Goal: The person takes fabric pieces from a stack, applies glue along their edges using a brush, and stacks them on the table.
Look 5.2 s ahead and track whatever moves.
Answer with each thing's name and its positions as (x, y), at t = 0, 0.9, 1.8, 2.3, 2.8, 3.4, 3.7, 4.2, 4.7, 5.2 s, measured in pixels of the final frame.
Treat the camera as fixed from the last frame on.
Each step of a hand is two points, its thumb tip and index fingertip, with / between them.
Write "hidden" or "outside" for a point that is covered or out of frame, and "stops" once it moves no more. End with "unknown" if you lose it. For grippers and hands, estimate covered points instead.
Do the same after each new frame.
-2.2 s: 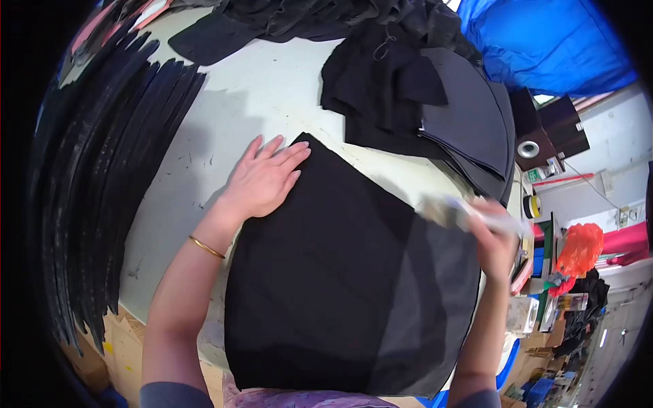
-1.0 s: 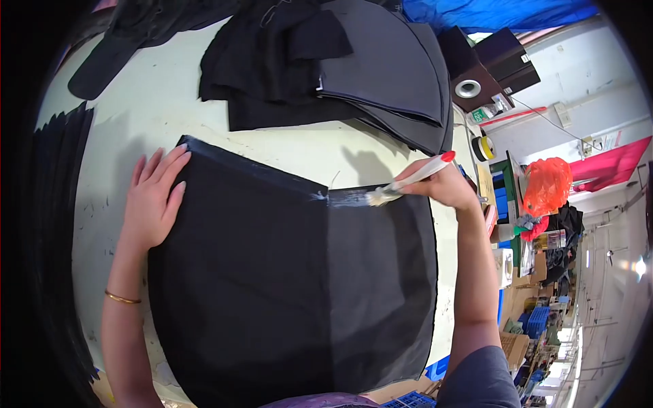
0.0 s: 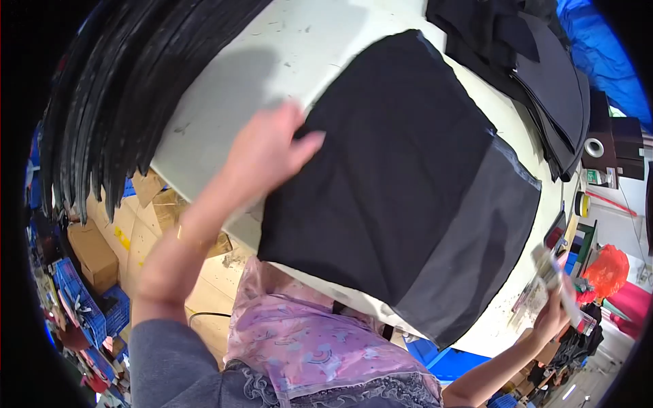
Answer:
white glue brush with red tip: (559, 288) (312, 282) (449, 331) (461, 366) (451, 376) (551, 362) (607, 337) (492, 158) (542, 71) (443, 20)
black and grey fabric piece: (413, 194) (416, 177) (416, 201) (416, 201) (416, 201) (423, 261) (428, 197) (396, 189) (389, 200) (389, 200)
left hand: (313, 142)/(292, 134) (234, 253)/(236, 242) (252, 262)/(251, 248) (383, 308)/(393, 302) (369, 261)/(374, 250) unknown
right hand: (557, 289)/(563, 276) (290, 282)/(276, 263) (432, 336)/(436, 321) (452, 365)/(457, 359) (442, 374)/(447, 368) (560, 388)/(565, 379) (608, 317)/(609, 318) (488, 162)/(493, 160) (541, 59)/(529, 52) (429, 21)/(433, 21)

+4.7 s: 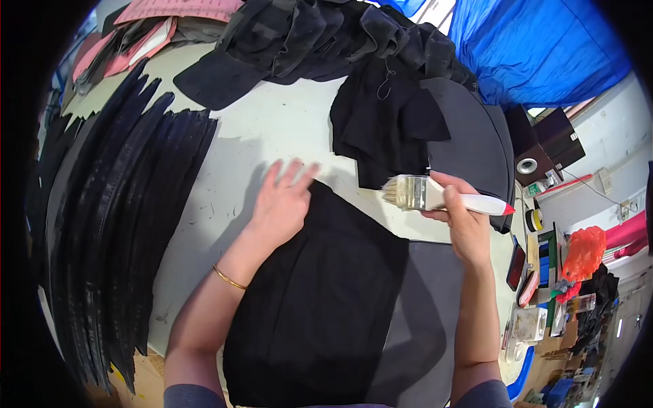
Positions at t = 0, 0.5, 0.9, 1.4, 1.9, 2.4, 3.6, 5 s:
white glue brush with red tip: (446, 199) (346, 172) (398, 206) (465, 238) (504, 245) (481, 241) (447, 381) (470, 403)
black and grey fabric piece: (352, 311) (352, 311) (352, 311) (352, 311) (352, 311) (352, 311) (355, 314) (390, 337)
left hand: (295, 194)/(300, 176) (289, 202)/(298, 187) (289, 203)/(299, 189) (288, 200)/(302, 187) (289, 200)/(304, 187) (288, 201)/(305, 188) (235, 386)/(232, 390) (369, 402)/(376, 395)
right hand: (443, 188)/(431, 182) (335, 180)/(338, 176) (394, 215)/(396, 211) (462, 248)/(457, 239) (499, 247)/(498, 240) (472, 248)/(469, 237) (452, 381)/(445, 367) outside/(462, 402)

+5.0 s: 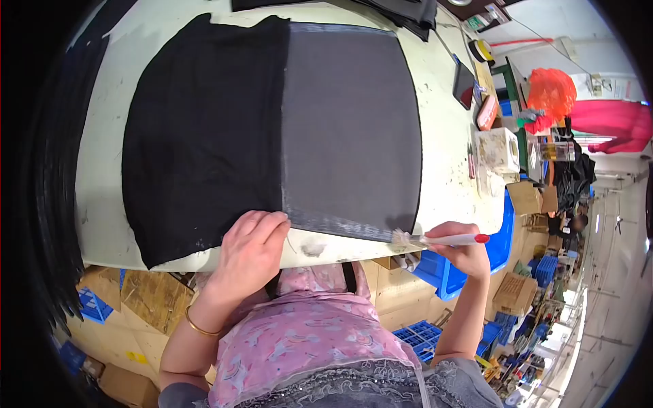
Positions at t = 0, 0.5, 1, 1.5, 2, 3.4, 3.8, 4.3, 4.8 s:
white glue brush with red tip: (441, 240) (446, 253) (447, 152) hidden (392, 6) (452, 186) (450, 136) (525, 213) (522, 206)
black and grey fabric piece: (278, 133) (278, 133) (260, 125) hidden hidden hidden hidden hidden hidden
black and grey fabric piece: outside outside outside outside outside (286, 162) (308, 136) stops
left hand: (283, 238)/(288, 225) (275, 231)/(277, 214) (121, 95)/(117, 95) unknown
right hand: (432, 251)/(429, 238) (436, 261)/(434, 251) (430, 149)/(430, 150) unknown

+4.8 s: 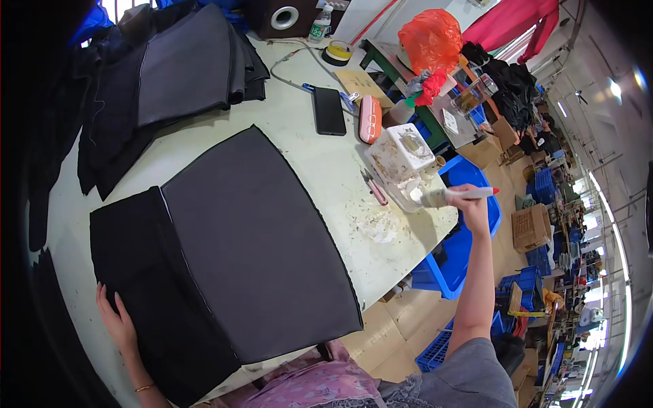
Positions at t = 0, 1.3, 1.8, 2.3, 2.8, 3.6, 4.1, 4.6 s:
white glue brush with red tip: (457, 195) (213, 155) (103, 186) (144, 152) (259, 106) (304, 105) (265, 95) hidden
left hand: (114, 298)/(104, 286) (98, 242)/(93, 228) (96, 241)/(91, 230) (96, 240)/(91, 227) (97, 239)/(93, 226) (252, 127)/(250, 131) (241, 123)/(243, 128) (93, 337)/(87, 325)
right hand: (450, 196)/(452, 188) (209, 161)/(206, 150) (101, 195)/(105, 187) (143, 174)/(140, 169) (259, 114)/(254, 111) (297, 109)/(294, 102) (266, 111)/(255, 109) (129, 163)/(121, 167)

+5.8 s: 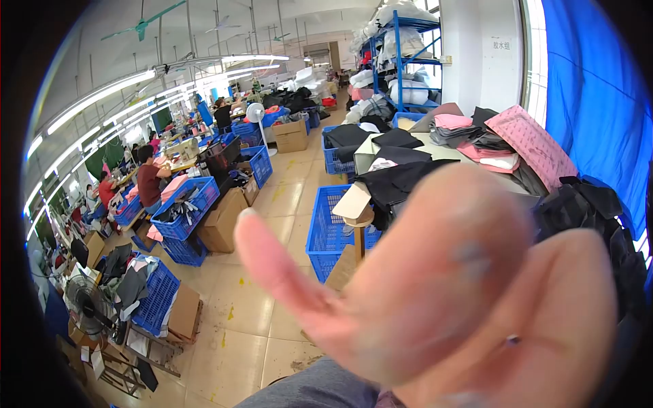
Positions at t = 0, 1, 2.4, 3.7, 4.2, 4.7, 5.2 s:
left hand: (431, 284)/(474, 271) (503, 301)/(529, 266) (508, 342)/(504, 342) (439, 356)/(445, 348) outside outside (468, 350)/(476, 340)

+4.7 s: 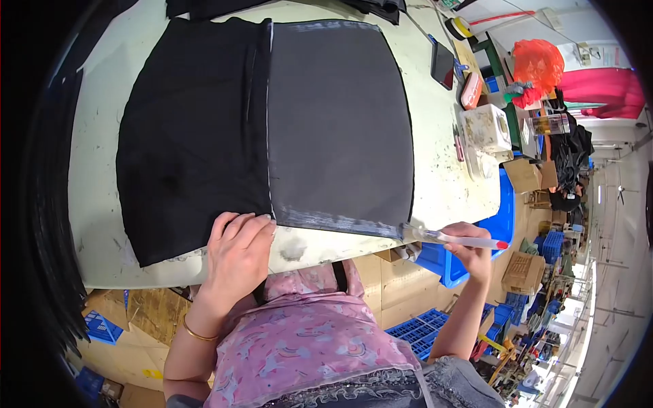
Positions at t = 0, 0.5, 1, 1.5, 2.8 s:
white glue brush with red tip: (454, 240) (458, 219) hidden (391, 67) (252, 9)
black and grey fabric piece: (270, 128) (270, 128) (205, 14) (266, 148) (216, 123)
left hand: (269, 239)/(273, 225) (124, 218)/(117, 197) unknown
right hand: (443, 247)/(444, 233) (441, 220)/(437, 208) unknown

